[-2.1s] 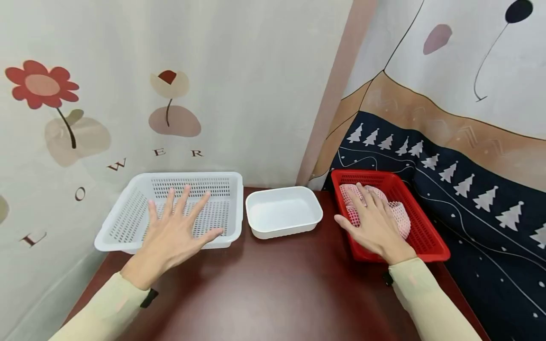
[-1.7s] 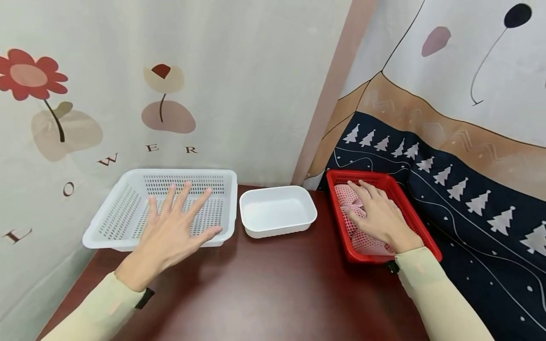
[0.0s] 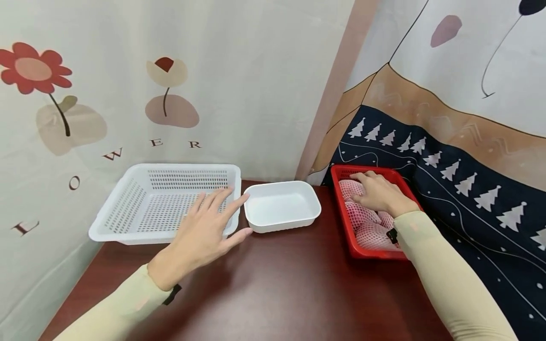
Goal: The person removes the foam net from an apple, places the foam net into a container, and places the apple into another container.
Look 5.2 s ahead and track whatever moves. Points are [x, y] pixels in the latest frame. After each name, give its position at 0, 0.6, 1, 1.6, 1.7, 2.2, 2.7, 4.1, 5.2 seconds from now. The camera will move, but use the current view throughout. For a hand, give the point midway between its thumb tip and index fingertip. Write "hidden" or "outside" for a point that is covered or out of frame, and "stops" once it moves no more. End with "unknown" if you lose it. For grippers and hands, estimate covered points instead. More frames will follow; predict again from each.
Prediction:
red apple: [371, 237] [371, 237] [371, 237] [371, 237] [371, 237] [371, 237] [375, 238] [377, 233] [377, 224]
white foam net: [375, 238] [375, 238] [375, 238] [375, 238] [375, 238] [375, 238] [381, 241] [384, 237] [383, 228]
left hand: [241, 213] [253, 221] [260, 224] [263, 225] [263, 226] [266, 228] [271, 228] [278, 230] [286, 226]
right hand: [345, 186] [348, 198] [354, 219] [361, 228] [362, 229] [361, 229] [361, 226] [363, 222] [363, 219]

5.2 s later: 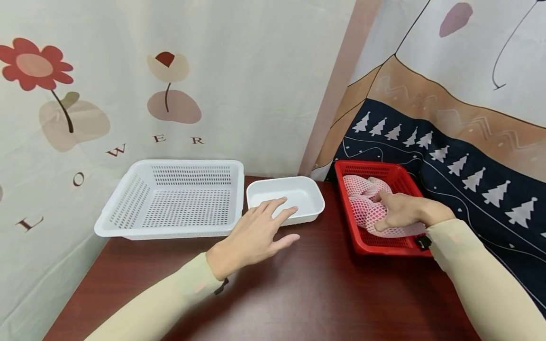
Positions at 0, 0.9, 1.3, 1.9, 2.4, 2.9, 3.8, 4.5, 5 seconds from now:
red apple: [381, 221] [373, 214] [369, 211] [360, 209] [348, 211] [337, 212] [316, 217] [305, 222] [301, 223]
white foam net: [388, 224] [377, 216] [372, 212] [363, 210] [351, 212] [340, 213] [319, 218] [310, 224] [307, 225]
right hand: [367, 215] [361, 210] [356, 209] [349, 207] [338, 209] [326, 212] [306, 218] [295, 225] [290, 224]

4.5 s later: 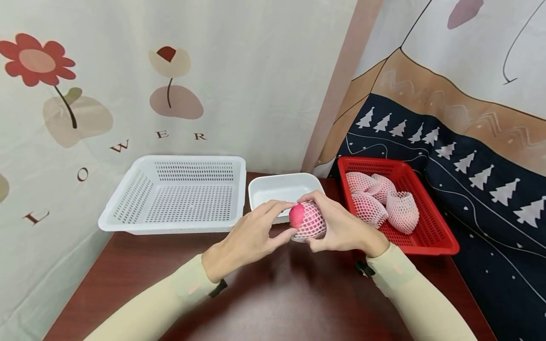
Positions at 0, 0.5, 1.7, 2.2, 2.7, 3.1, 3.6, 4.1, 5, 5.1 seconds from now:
red apple: [306, 220] [302, 220] [293, 219] [292, 219] [289, 221] [287, 222] [284, 219] [280, 218] [274, 216] [273, 215]
white foam net: [311, 222] [308, 222] [301, 222] [301, 222] [299, 223] [298, 224] [296, 221] [296, 220] [295, 215] [295, 216]
left hand: [288, 220] [286, 222] [281, 222] [281, 222] [279, 225] [276, 226] [273, 223] [272, 221] stops
right hand: [296, 222] [292, 221] [287, 219] [285, 218] [283, 222] [281, 225] [280, 221] [286, 218] [290, 214] [290, 216]

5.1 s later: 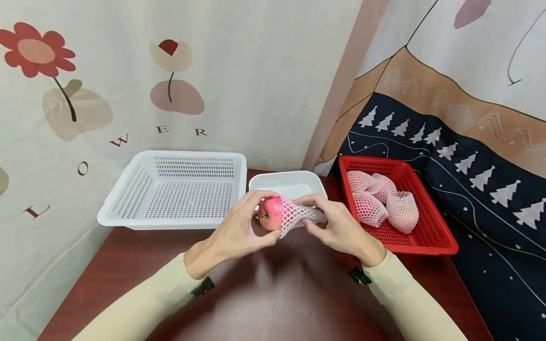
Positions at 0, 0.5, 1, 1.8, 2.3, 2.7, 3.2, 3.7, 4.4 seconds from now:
red apple: [274, 213] [272, 214] [269, 213] [261, 212] [255, 211] [251, 209] [245, 208] [241, 206] [239, 205]
white foam net: [296, 214] [297, 214] [302, 212] [300, 210] [300, 208] [303, 203] [306, 197] [308, 191] [306, 182]
left hand: [271, 216] [271, 216] [270, 215] [261, 213] [256, 211] [251, 209] [246, 207] [241, 205] [239, 204]
right hand: [291, 214] [291, 216] [297, 213] [305, 210] [307, 207] [308, 202] [310, 194] [310, 186] [307, 172]

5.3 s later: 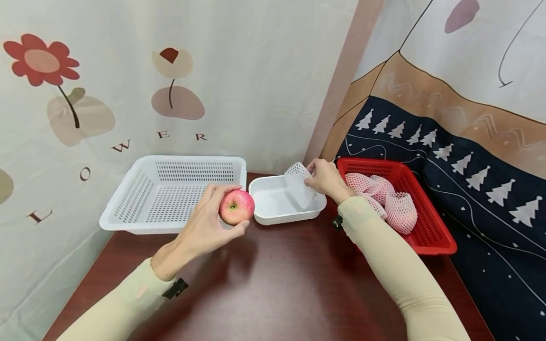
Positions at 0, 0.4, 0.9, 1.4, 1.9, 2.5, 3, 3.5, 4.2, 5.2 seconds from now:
red apple: [236, 207] [235, 208] [234, 208] [235, 208] [236, 208] [234, 208] [232, 204] [229, 198] [224, 190] [212, 177]
left hand: [237, 207] [235, 207] [234, 207] [234, 207] [236, 207] [233, 208] [231, 204] [228, 197] [223, 190] [209, 178]
right hand: [300, 176] [300, 180] [301, 183] [304, 182] [306, 184] [304, 182] [306, 183] [306, 189] [303, 201] [295, 216]

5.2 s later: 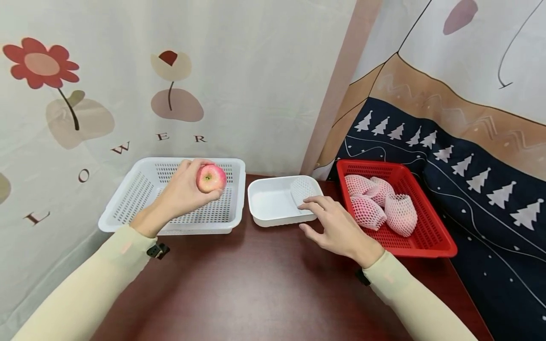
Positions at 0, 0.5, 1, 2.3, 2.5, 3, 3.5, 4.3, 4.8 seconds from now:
red apple: [211, 179] [205, 177] [199, 172] [183, 176] [179, 177] [171, 181] [167, 189] stops
left hand: [207, 180] [201, 177] [194, 173] [176, 175] [170, 175] [164, 182] [161, 191] [162, 184] [171, 173]
right hand: [293, 218] [285, 226] [281, 232] [273, 240] [271, 241] [265, 245] [266, 248] [269, 249] [272, 248]

